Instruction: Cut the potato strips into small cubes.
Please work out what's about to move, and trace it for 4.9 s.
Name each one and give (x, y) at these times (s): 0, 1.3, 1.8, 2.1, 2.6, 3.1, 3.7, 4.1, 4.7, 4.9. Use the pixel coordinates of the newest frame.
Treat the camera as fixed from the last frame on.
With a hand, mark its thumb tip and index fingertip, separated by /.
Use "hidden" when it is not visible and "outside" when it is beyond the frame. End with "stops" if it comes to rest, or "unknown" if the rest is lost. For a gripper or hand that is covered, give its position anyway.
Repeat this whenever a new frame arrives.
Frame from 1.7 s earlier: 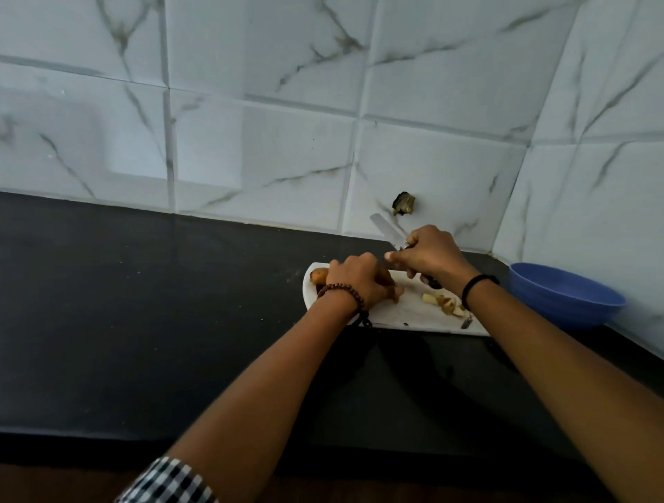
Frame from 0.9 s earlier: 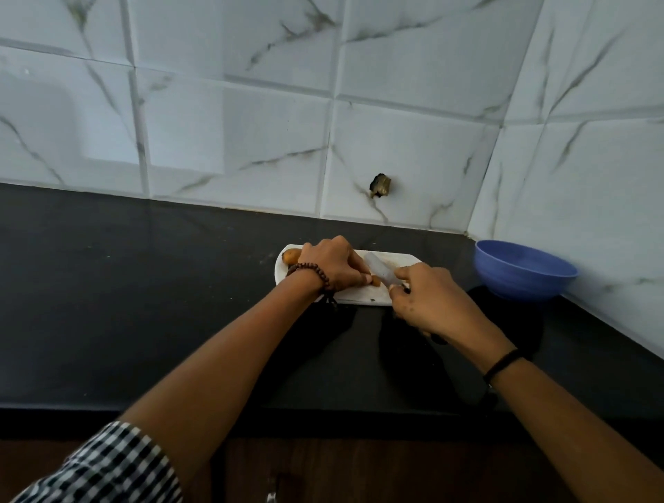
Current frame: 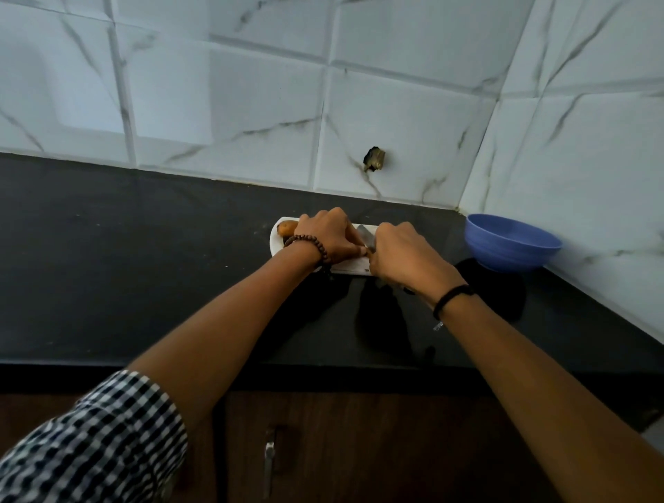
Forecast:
black-handled kitchen knife: (371, 244) (427, 244) (393, 233) (392, 230) (397, 235) (405, 232) (386, 246) (386, 247) (379, 244) (379, 244)
left hand: (367, 243)/(360, 242) (361, 242)/(364, 240) (365, 247)/(376, 244) (376, 250)/(369, 243) (368, 250)/(363, 243) (380, 250)/(370, 244) (376, 250)/(367, 246) stops
right hand: (378, 258)/(378, 249) (409, 259)/(426, 261) (372, 251)/(386, 241) (381, 250)/(387, 237) (387, 259)/(390, 245) (393, 238)/(400, 243) (389, 252)/(394, 255) (392, 253)/(396, 249) (388, 252)/(387, 248) (390, 257)/(384, 249)

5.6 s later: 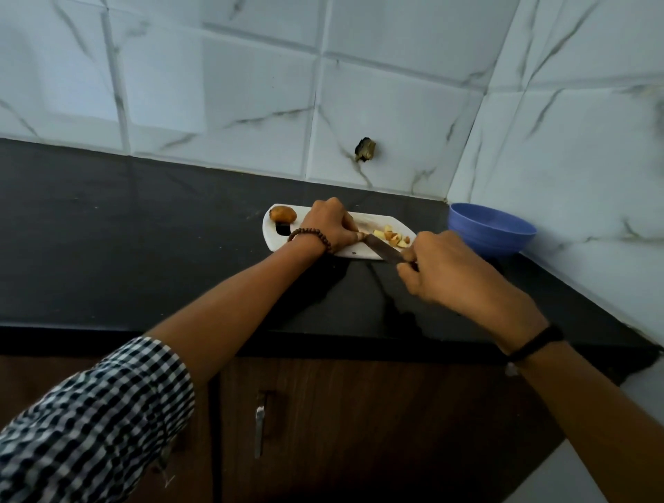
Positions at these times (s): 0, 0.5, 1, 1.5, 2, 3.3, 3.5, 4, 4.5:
black-handled kitchen knife: (398, 259) (383, 255) (407, 243) (407, 235) (392, 199) (378, 228) (377, 238) (372, 237) (361, 235)
small potato piece: (362, 236) (370, 236) (379, 237) (392, 237) hidden hidden hidden hidden hidden
small potato piece: hidden hidden hidden hidden (334, 210) (355, 236) stops
left hand: (362, 234)/(356, 232) (339, 215)/(342, 205) (329, 211)/(336, 205) (334, 215)/(337, 200) (282, 189)/(289, 145) (352, 234)/(349, 226) (354, 231)/(348, 227) stops
right hand: (399, 264)/(405, 263) (377, 253)/(377, 244) (404, 246)/(404, 233) (403, 238)/(405, 230) (384, 200)/(387, 206) (380, 229)/(380, 234) (377, 237)/(378, 246) (370, 235)/(377, 252) (365, 237)/(370, 240)

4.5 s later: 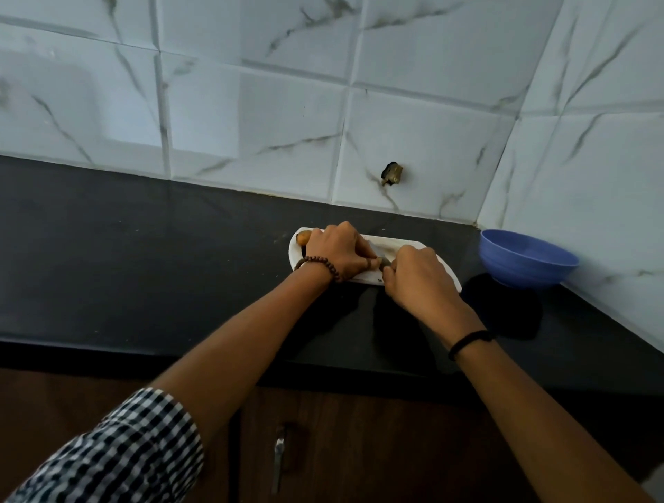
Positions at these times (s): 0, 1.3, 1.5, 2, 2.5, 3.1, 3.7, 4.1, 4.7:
black-handled kitchen knife: (387, 263) (401, 223) (374, 220) (412, 231) (412, 273) (404, 270) (412, 287) (439, 294) (426, 284)
small potato piece: (379, 263) (385, 237) (363, 234) (382, 263) (389, 266) stops
left hand: (378, 255)/(373, 252) (367, 248)/(365, 251) (364, 249)/(362, 248) (377, 254)/(377, 255) (386, 258)/(378, 260) (387, 259)/(380, 260) (388, 260)/(379, 263) (386, 260)/(380, 261) (393, 265)/(386, 267)
right hand: (391, 265)/(396, 268) (383, 240)/(396, 234) (366, 240)/(371, 232) (402, 228)/(405, 249) (405, 274)/(408, 271) (403, 272)/(404, 273) (409, 290)/(412, 282) (434, 293)/(425, 285) (417, 281)/(415, 255)

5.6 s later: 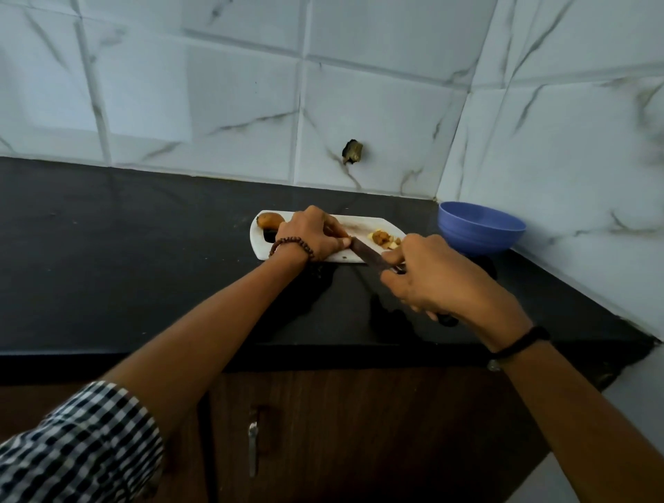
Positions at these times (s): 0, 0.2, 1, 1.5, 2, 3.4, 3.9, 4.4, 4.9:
black-handled kitchen knife: (386, 267) (403, 265) (371, 226) (367, 224) (362, 222) (378, 232) (379, 250) (372, 244) (371, 255)
right hand: (383, 271)/(385, 263) (391, 259)/(386, 247) (363, 245)/(370, 239) (355, 247)/(360, 233) (352, 243)/(353, 229) (366, 235)/(372, 243) (376, 244)/(372, 250) (373, 242)/(377, 256) (377, 258)/(380, 269)

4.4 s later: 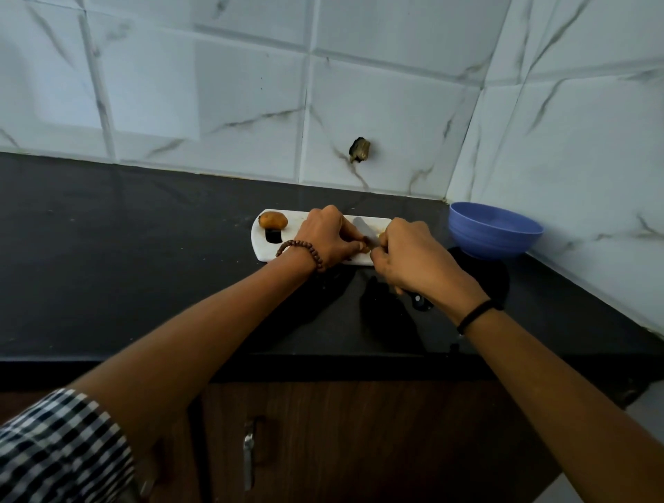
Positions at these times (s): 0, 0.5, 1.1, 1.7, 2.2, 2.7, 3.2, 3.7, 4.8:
black-handled kitchen knife: (378, 247) (377, 259) (405, 257) (418, 258) (380, 238) (383, 233) (385, 239) (381, 248) (395, 260)
small potato piece: (365, 247) (361, 246) (362, 246) (388, 246) hidden hidden hidden hidden hidden
small potato piece: hidden hidden hidden (327, 222) (336, 228) (345, 235) (352, 241) stops
left hand: (360, 243)/(362, 236) (357, 241)/(359, 236) (346, 230)/(353, 224) (302, 214)/(310, 207) (328, 219)/(333, 208) (350, 234)/(348, 227) (353, 240)/(348, 229) (352, 239)/(348, 236) (351, 236)/(345, 236)
right hand: (379, 245)/(384, 260) (384, 262)/(386, 274) (391, 247)/(397, 266) (405, 249)/(400, 252) (373, 234)/(367, 225) (377, 228)/(374, 224) (379, 235)/(374, 237) (373, 236)/(369, 237) (390, 256)/(389, 274)

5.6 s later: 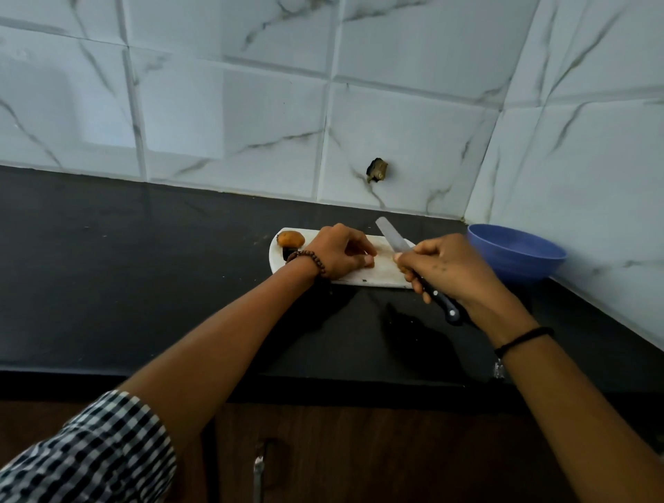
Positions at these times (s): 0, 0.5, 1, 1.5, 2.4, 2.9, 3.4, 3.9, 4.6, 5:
black-handled kitchen knife: (410, 259) (386, 247) (394, 249) (395, 245) (391, 249) (391, 248) (392, 250) (397, 261) (396, 263) (388, 261)
right hand: (398, 258)/(400, 270) (372, 267)/(376, 255) (370, 265)/(383, 251) (377, 254)/(382, 243) (372, 261)/(379, 250) (372, 264)/(381, 251) (372, 261)/(381, 250) (396, 256)/(389, 262) (393, 258)/(394, 274) (390, 260)/(389, 280)

